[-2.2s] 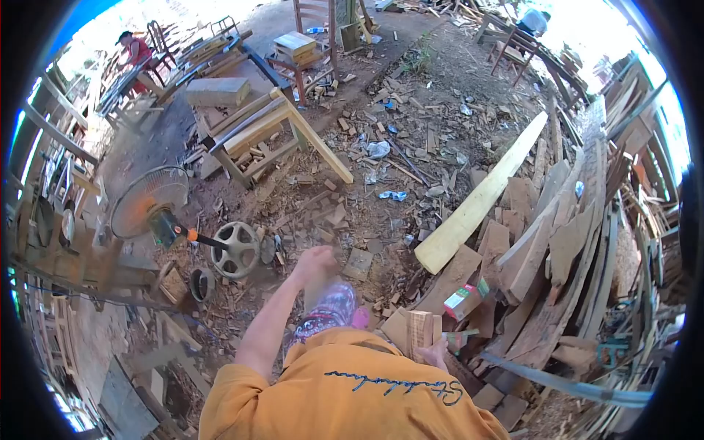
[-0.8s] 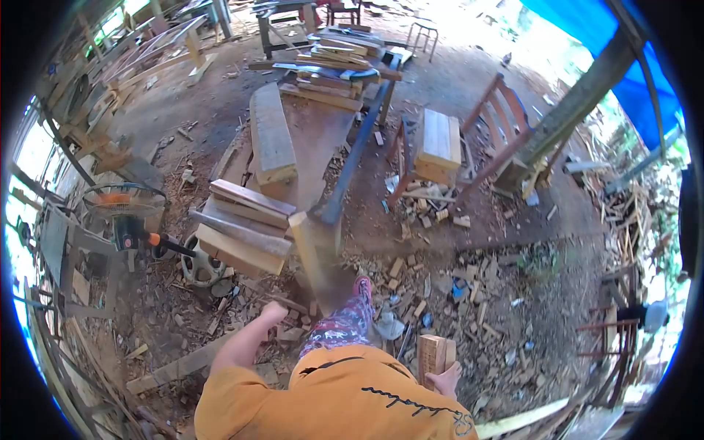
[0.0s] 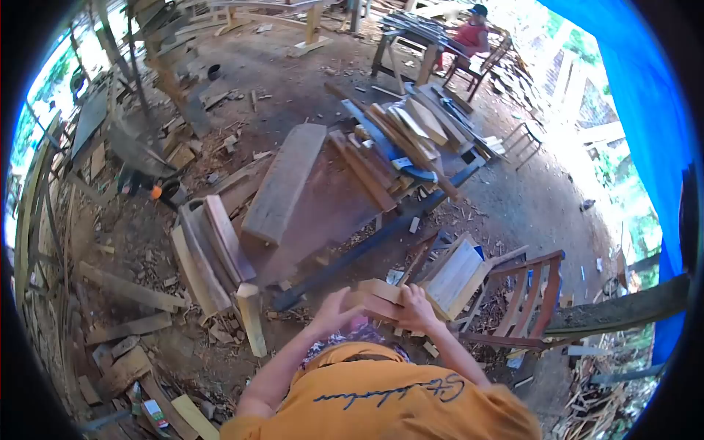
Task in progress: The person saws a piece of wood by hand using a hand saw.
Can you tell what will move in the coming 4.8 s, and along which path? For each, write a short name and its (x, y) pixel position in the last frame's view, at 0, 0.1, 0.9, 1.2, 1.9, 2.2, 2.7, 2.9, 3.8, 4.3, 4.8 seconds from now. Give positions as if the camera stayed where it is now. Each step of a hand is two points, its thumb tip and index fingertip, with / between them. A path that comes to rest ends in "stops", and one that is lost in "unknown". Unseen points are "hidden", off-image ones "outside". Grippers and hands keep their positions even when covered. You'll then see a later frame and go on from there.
short wooden block: (377, 299) (372, 289) (265, 185) (264, 193) (259, 197) (258, 200) (258, 198) (256, 199) (262, 195) stops
left hand: (360, 310)/(346, 290) (361, 303)/(345, 283) (252, 199)/(245, 202) (256, 206)/(244, 219) (256, 209)/(247, 219) (265, 207)/(248, 214) (264, 203)/(250, 208) (265, 204)/(249, 210) (241, 208)/(248, 219) stops
right hand: (396, 318)/(402, 289) (392, 304)/(390, 272) (287, 177)/(257, 167) (286, 185)/(254, 174) (281, 192)/(249, 179) (281, 194)/(248, 179) (286, 197)/(248, 179) (288, 196)/(248, 179) (337, 105)/(334, 86) (392, 99)/(394, 88) (392, 95)/(394, 87)

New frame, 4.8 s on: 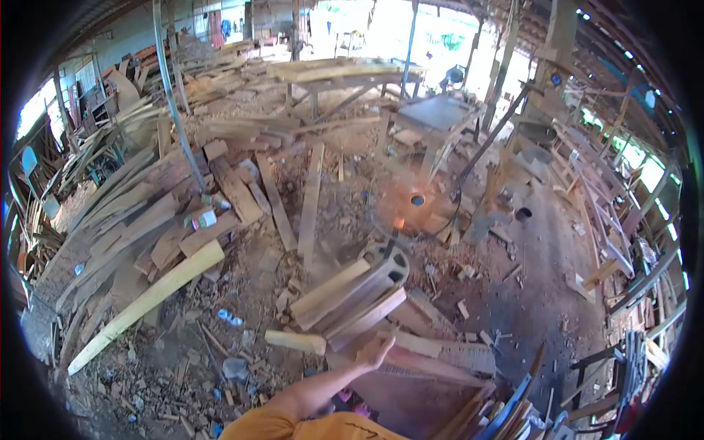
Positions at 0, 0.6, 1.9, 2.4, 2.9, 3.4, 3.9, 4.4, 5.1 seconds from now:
short wooden block: (412, 352) (411, 351) (402, 356) (401, 353) (404, 350) (406, 351) (412, 350) (420, 333) (416, 343)
left hand: (393, 336)/(386, 338) (392, 338)/(387, 340) (292, 342)/(291, 345) (377, 362)/(376, 348) (390, 372)/(384, 346) (386, 371)/(380, 344) (403, 365)/(410, 332) (406, 354)/(418, 331) (400, 362)/(426, 328)
right hand: (541, 418)/(551, 415) (555, 371)/(559, 369) (405, 369)/(418, 336) (407, 365)/(421, 334) (406, 367)/(419, 335) (407, 364)/(416, 333) (414, 368)/(423, 337) (426, 353)/(430, 334) (420, 365)/(419, 353)

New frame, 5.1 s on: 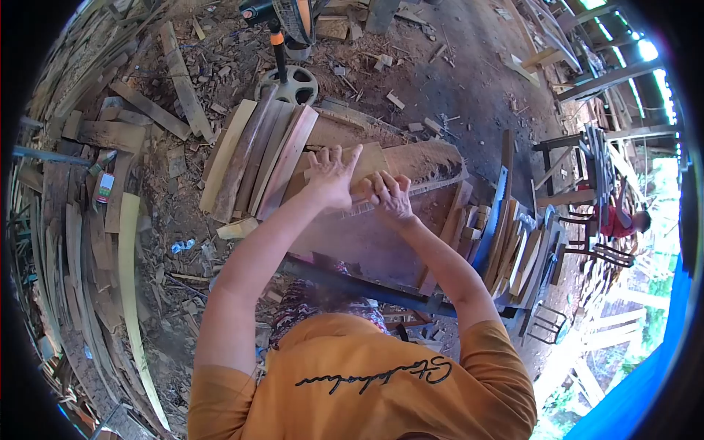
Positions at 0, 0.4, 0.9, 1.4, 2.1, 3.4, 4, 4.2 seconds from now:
short wooden block: (354, 170) (357, 182) (360, 183) (352, 186) (354, 184) (357, 180) (373, 184) (371, 184)
left hand: (345, 205)/(357, 145) (345, 207)/(362, 154) (358, 216)/(361, 156) (318, 195)/(313, 190) (326, 200)/(322, 196) (360, 210)/(368, 162) stops
right hand: (373, 195)/(363, 182) (383, 206)/(372, 193) (365, 181)/(388, 166) (377, 177)/(386, 168) (385, 173)/(383, 174) (379, 377)/(377, 368) (389, 369)/(384, 358) (388, 373)/(384, 359)

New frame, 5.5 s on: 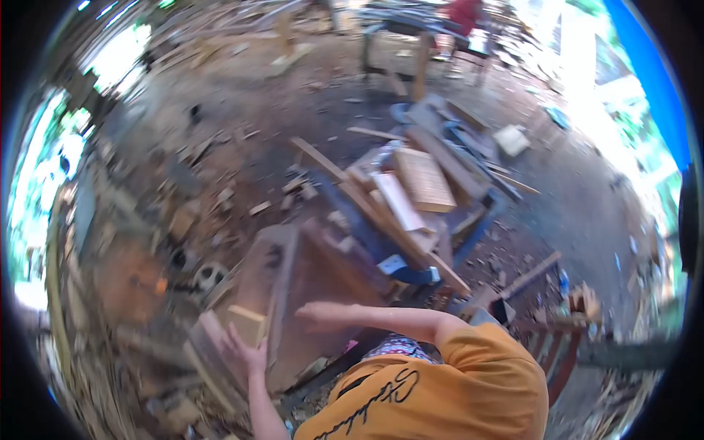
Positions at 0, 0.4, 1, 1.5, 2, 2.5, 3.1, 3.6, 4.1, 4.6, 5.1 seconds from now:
left hand: (264, 341)/(229, 324) (262, 338)/(230, 322) (262, 341)/(228, 324) (263, 340)/(228, 327) (257, 346)/(228, 358) (273, 355)/(255, 364) (266, 364)/(226, 350) (266, 364)/(230, 344) (221, 344)/(228, 337) (219, 321)/(229, 326) (225, 318)/(227, 323)
right hand: (310, 329)/(298, 315) (266, 329)/(254, 311) (267, 323)/(252, 310) (229, 325)/(219, 308) (232, 325)/(226, 311) (234, 323)/(224, 313) (232, 320)/(225, 312) (231, 321)/(226, 312) (232, 319)/(225, 308) (306, 328)/(304, 324) (366, 327)/(367, 325)

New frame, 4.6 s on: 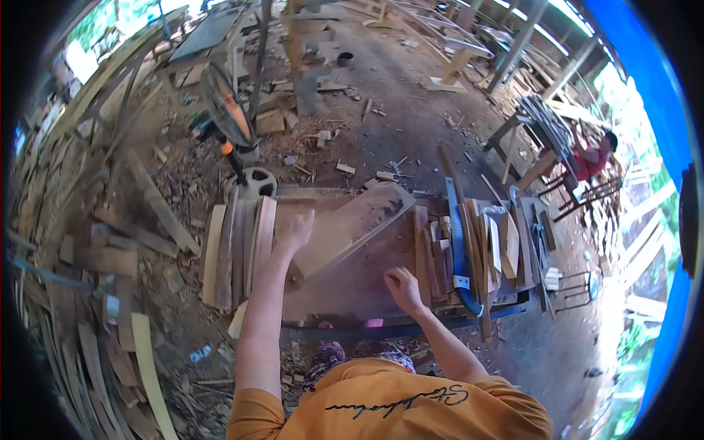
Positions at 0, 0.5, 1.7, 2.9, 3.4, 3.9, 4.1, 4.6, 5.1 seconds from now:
hand saw: (458, 247) (458, 247) (458, 247) (458, 247) (458, 247) (468, 240) (467, 236) (404, 250) (372, 256)
left hand: (316, 213)/(308, 225) (312, 216)/(303, 222) (320, 214)/(309, 210) (580, 294)/(584, 306) (571, 337)/(596, 321) (344, 221)/(337, 214) (292, 249)/(285, 251) (289, 254)/(289, 261) (298, 253)/(290, 251)
right hand: (388, 278)/(388, 274) (419, 313)/(419, 312) (490, 288)/(492, 286) (453, 297)/(469, 283) (454, 298)/(468, 284) (466, 288)/(475, 283) (468, 286)/(474, 281) (434, 297)/(434, 292) (409, 300)/(409, 298)

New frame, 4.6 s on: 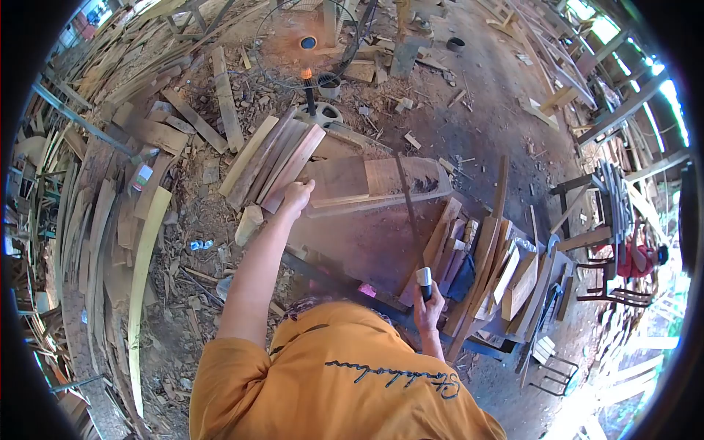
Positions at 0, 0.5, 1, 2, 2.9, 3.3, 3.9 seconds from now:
hand saw: (414, 225) (379, 216) (376, 213) (381, 206) (379, 188) (385, 194) (380, 184)
left hand: (311, 181)/(309, 188) (318, 183)/(314, 179) (319, 186)/(307, 178) (357, 159)/(348, 162) stops
right hand: (418, 285)/(422, 282) (394, 276)/(396, 274) (379, 273)/(384, 272) (379, 269)/(388, 266) (372, 244)/(380, 240) (376, 255)/(384, 251) (378, 229)/(384, 230)

